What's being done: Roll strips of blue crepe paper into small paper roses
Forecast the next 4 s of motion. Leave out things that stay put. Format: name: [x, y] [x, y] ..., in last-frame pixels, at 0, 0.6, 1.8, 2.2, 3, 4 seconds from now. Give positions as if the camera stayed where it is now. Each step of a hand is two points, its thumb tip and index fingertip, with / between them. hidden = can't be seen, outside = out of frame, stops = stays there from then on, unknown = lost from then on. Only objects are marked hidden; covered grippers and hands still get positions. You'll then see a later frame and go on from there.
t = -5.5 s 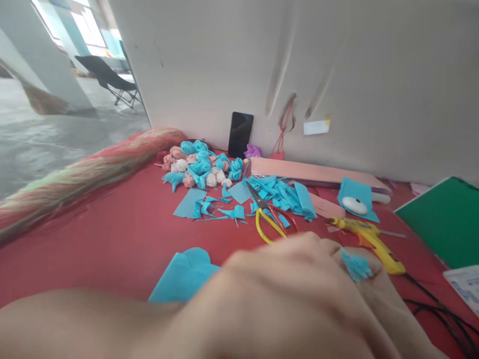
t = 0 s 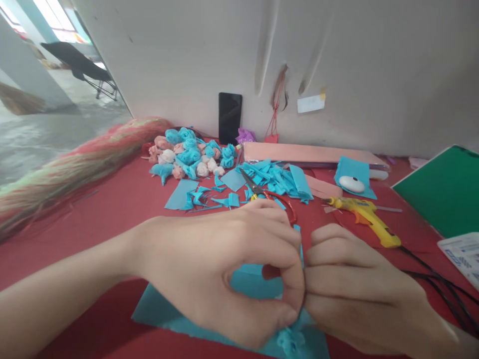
blue crepe paper rose: [292, 342] [291, 342] [296, 341] [290, 330] [289, 319] [316, 234]
left hand: [284, 321]/[278, 333] [278, 314]/[275, 331] [293, 336]/[271, 333] [294, 323]/[274, 321] [302, 314]/[279, 310] [296, 203]/[299, 213]

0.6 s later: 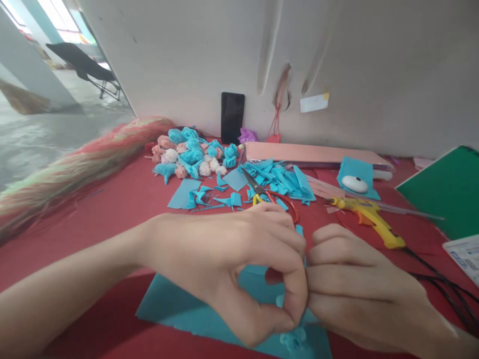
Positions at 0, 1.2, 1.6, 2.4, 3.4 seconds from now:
blue crepe paper rose: [293, 340] [299, 339] [293, 328] [291, 317] [320, 233]
left hand: [281, 312]/[278, 329] [296, 334]/[274, 330] [297, 321]/[277, 318] [305, 312]/[282, 308] [300, 202]/[303, 212]

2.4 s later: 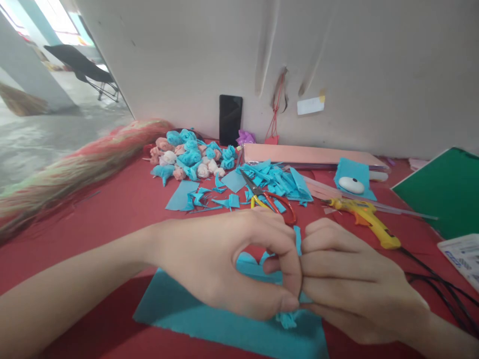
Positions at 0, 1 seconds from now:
blue crepe paper rose: [288, 317] [315, 234]
left hand: [301, 312]/[278, 308] [295, 203]/[298, 213]
right hand: [287, 281]/[289, 302] [310, 256]/[314, 276]

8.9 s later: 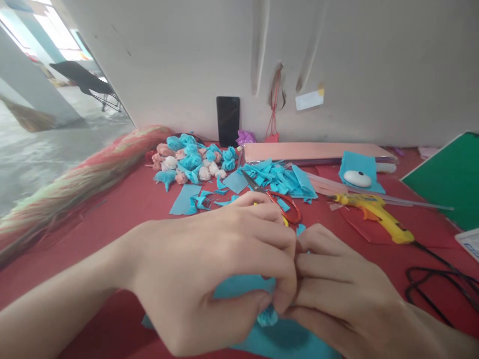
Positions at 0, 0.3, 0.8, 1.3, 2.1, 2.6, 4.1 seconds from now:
blue crepe paper rose: [267, 315] [267, 324] [268, 330] [273, 336] [277, 340] [287, 320] [273, 335]
left hand: [254, 295]/[279, 325] [261, 300]/[274, 324] [272, 316]/[269, 330] [288, 324]/[279, 336] [300, 323]/[272, 336] [280, 292]/[293, 324] [275, 307]/[266, 322]
right hand: [286, 296]/[282, 318] [280, 303]/[276, 326] [273, 319]/[274, 333] [271, 333]/[287, 358] outside/[256, 356] outside/[299, 336] outside/[281, 351]

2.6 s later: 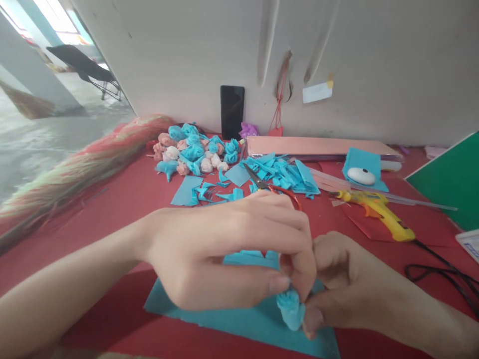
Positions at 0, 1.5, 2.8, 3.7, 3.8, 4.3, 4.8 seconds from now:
blue crepe paper rose: [290, 308] [275, 322] [348, 269] [352, 263] [345, 264] [342, 276] [341, 281]
left hand: [285, 280]/[298, 312] [278, 296]/[272, 309] [341, 283]/[362, 248] [331, 246]/[365, 234] [331, 248]/[362, 231] unknown
right hand: [296, 350]/[302, 324] [280, 347]/[282, 337] [320, 283]/[336, 287] [351, 291]/[345, 290] [346, 295]/[343, 290] [342, 307]/[336, 305] [318, 303]/[322, 303]

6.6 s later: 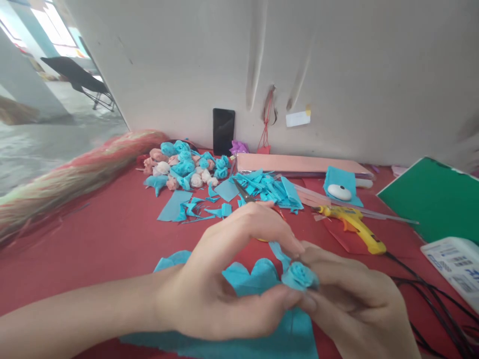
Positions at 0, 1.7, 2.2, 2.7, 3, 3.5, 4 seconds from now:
blue crepe paper rose: [299, 277] [341, 316] [330, 322] [306, 298] [288, 282] [270, 264] [270, 262]
left hand: [308, 291]/[320, 268] [313, 293]/[315, 314] [317, 318]/[293, 323] [308, 296]/[297, 292] [292, 280]/[289, 284] [263, 264]/[270, 273] [262, 272]/[277, 263]

